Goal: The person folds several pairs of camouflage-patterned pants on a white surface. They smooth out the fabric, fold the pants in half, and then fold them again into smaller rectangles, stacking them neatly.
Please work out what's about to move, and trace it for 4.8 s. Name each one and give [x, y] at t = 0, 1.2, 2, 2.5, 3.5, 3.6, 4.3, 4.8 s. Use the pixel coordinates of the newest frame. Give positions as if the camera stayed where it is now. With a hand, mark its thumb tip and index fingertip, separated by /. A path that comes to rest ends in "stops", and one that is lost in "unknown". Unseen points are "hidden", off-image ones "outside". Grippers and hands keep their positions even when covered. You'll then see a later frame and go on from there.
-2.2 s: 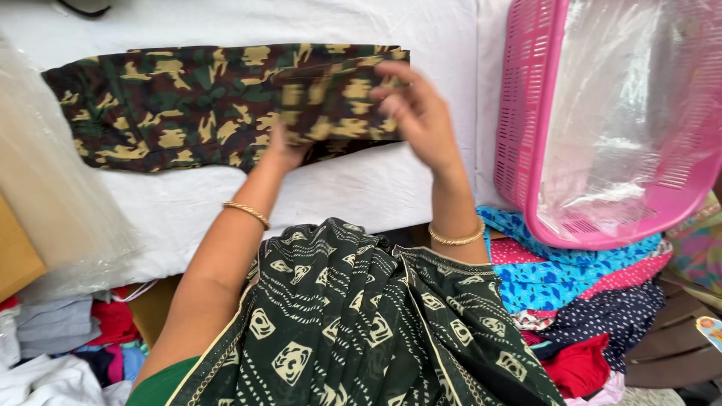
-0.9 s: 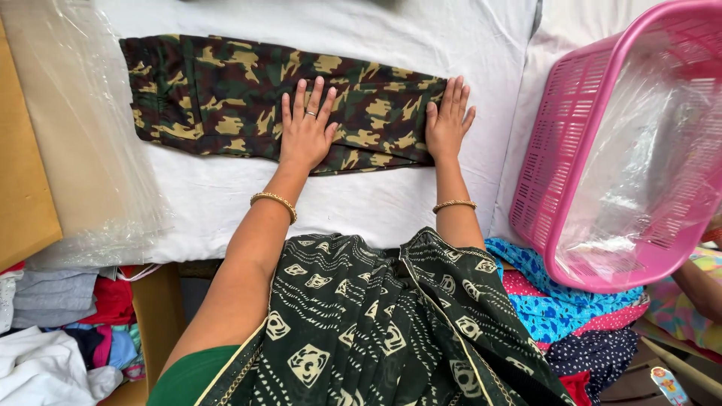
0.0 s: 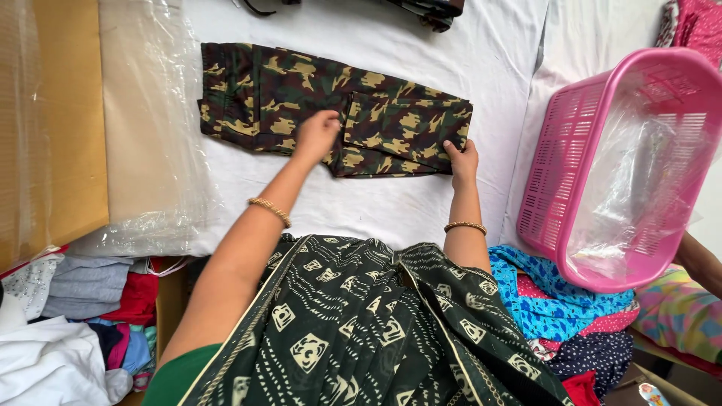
green, brown and tan camouflage pants: [333, 109] [369, 112] [386, 105] [324, 108] [327, 109] [328, 109] [271, 93] [267, 79]
left hand: [339, 123]/[335, 114] [447, 159]/[464, 136] [475, 127]/[475, 112] [358, 121]/[341, 82] [360, 133]/[363, 102] [361, 133]/[364, 101] [256, 84]/[249, 53] [202, 57]/[203, 28]
right hand: [445, 141]/[451, 138] [575, 142]/[581, 134] [571, 128]/[574, 125] [434, 122]/[430, 113] [456, 139]/[475, 133] [452, 144]/[463, 142] [325, 133]/[322, 125] [319, 92]/[317, 80]

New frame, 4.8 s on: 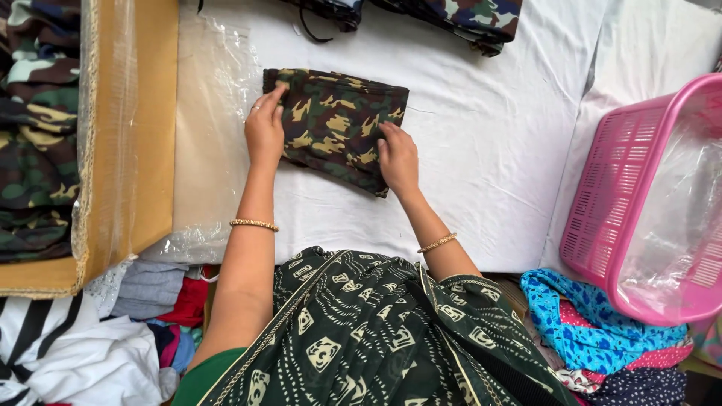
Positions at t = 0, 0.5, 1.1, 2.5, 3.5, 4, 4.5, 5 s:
green, brown and tan camouflage pants: [335, 127] [334, 136] [339, 131] [394, 117] outside outside stops
left hand: [279, 108]/[283, 84] [314, 122]/[304, 91] [284, 118]/[262, 93] [352, 113]/[364, 93] outside outside [324, 152]/[326, 129] outside
right hand: [382, 139]/[381, 128] [358, 135]/[368, 108] [411, 133]/[417, 124] [442, 132]/[444, 110] outside outside [362, 189]/[355, 165] [358, 191]/[356, 163]

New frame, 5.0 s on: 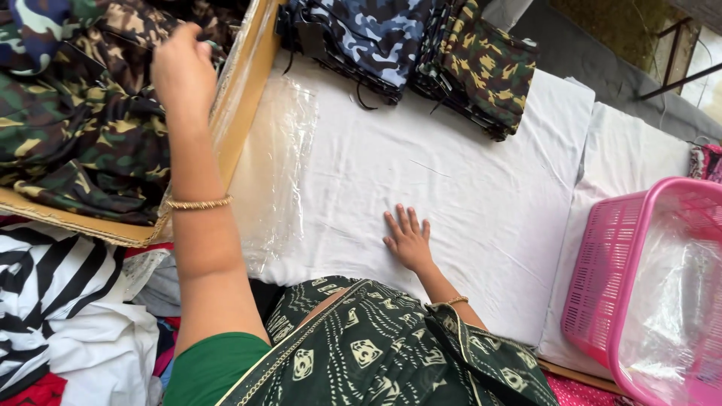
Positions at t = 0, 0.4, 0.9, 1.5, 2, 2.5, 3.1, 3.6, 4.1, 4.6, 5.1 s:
navy, brown and pale green camouflage pants: [32, 36] [60, 10] [277, 115] [415, 167] [401, 186] [456, 201] [461, 201] [467, 208] [441, 214] [436, 215] [434, 212]
left hand: [208, 45]/[202, 31] [78, 30]/[78, 38] [435, 202]/[443, 190] [325, 143]/[318, 106] [226, 81]/[196, 40] [382, 235]/[390, 211] [394, 210]/[399, 197] [410, 168]/[401, 167] [371, 168]/[367, 160] [372, 170]/[364, 153] [316, 179]/[291, 157]
right hand: [385, 237]/[387, 213] [386, 240]/[389, 215] [398, 218]/[405, 186] [601, 246]/[593, 227] [402, 233]/[422, 207] [515, 238]/[508, 233] [440, 222]/[434, 208] [432, 260]/[439, 246] [382, 279]/[368, 268] [380, 264]/[374, 251] [368, 270]/[360, 258]

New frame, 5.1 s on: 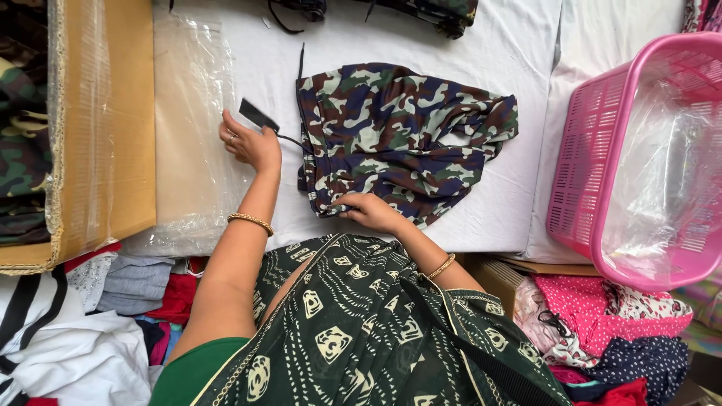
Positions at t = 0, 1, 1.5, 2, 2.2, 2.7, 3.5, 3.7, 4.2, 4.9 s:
navy, brown and pale green camouflage pants: [397, 138] [430, 147] [386, 136] [395, 145] [377, 139] [388, 129] [371, 133] [371, 124] [371, 126] [363, 126]
left hand: [266, 127]/[226, 108] [368, 127]/[387, 126] [315, 105]/[308, 88] [258, 120]/[248, 103] [257, 135]/[253, 116] [236, 126]/[224, 112] [241, 116]/[228, 101] [240, 107]/[225, 92] [232, 105]/[215, 92] [217, 101]/[201, 91]
right hand: [343, 215]/[332, 204] [388, 146]/[395, 135] [456, 181]/[455, 167] [601, 192]/[600, 185] [503, 160]/[504, 137] [585, 114]/[585, 111] [486, 104]/[487, 103] [506, 107]/[501, 104] [463, 157]/[454, 148] [449, 154]/[456, 142]

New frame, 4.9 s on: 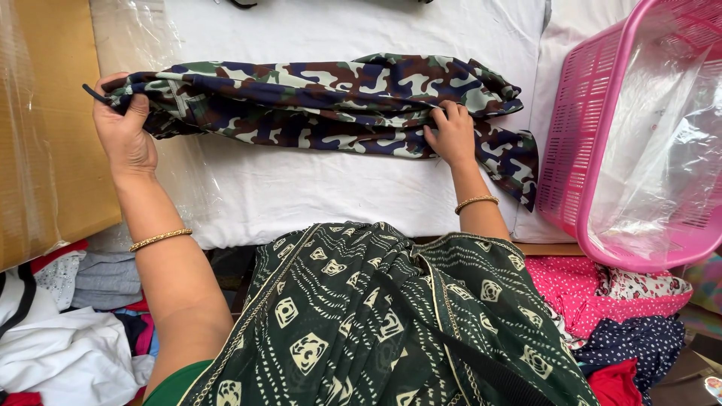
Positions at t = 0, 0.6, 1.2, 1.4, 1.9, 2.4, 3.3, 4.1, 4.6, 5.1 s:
navy, brown and pale green camouflage pants: [327, 104] [322, 106] [329, 110] [335, 120] [355, 128] [348, 109] [347, 100] stops
left hand: [147, 90]/[127, 78] [141, 84]/[124, 77] [140, 88]/[122, 76] [148, 118]/[134, 99] [200, 73]/[192, 71] [198, 63]/[186, 47] [207, 93]/[168, 78] [275, 111]/[259, 78] [244, 99]/[219, 73] [320, 114]/[314, 82]
right hand: [427, 128]/[433, 115] [419, 120]/[430, 109] [486, 125]/[488, 123] [540, 148]/[542, 148] [529, 96]/[531, 94] [510, 79]/[514, 79] [414, 125]/[429, 101] [395, 129]/[406, 102] [403, 128]/[414, 102] [371, 148]/[380, 118]

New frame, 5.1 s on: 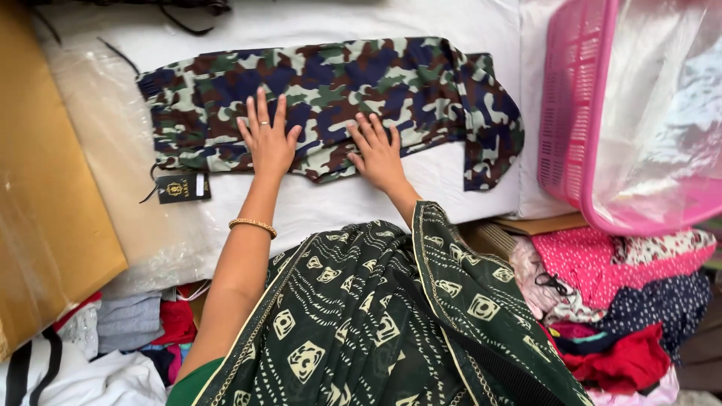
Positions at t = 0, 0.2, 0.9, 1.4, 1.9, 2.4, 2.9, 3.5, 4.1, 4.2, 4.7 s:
navy, brown and pale green camouflage pants: [327, 107] [340, 103] [342, 103] [332, 107] [359, 106] [361, 106] [369, 104] [347, 107] [379, 101] [385, 101] [390, 101]
left hand: [298, 126]/[285, 96] [311, 124]/[296, 93] [361, 118]/[360, 112] [224, 135]/[239, 136] [260, 128]/[252, 122] [264, 128]/[259, 118] [396, 134]/[399, 117] [326, 151]/[316, 120] [348, 166]/[353, 161] [350, 170]/[354, 165] [366, 167]/[371, 157]
right hand: [355, 150]/[359, 120] [449, 154]/[469, 132] [483, 123]/[464, 109] [512, 118]/[516, 118] [666, 57]/[683, 50] [612, 71]/[625, 48] [469, 123]/[467, 93] [461, 124]/[464, 116] [665, 71]/[671, 64] [678, 69]/[682, 63] [687, 72]/[693, 63]

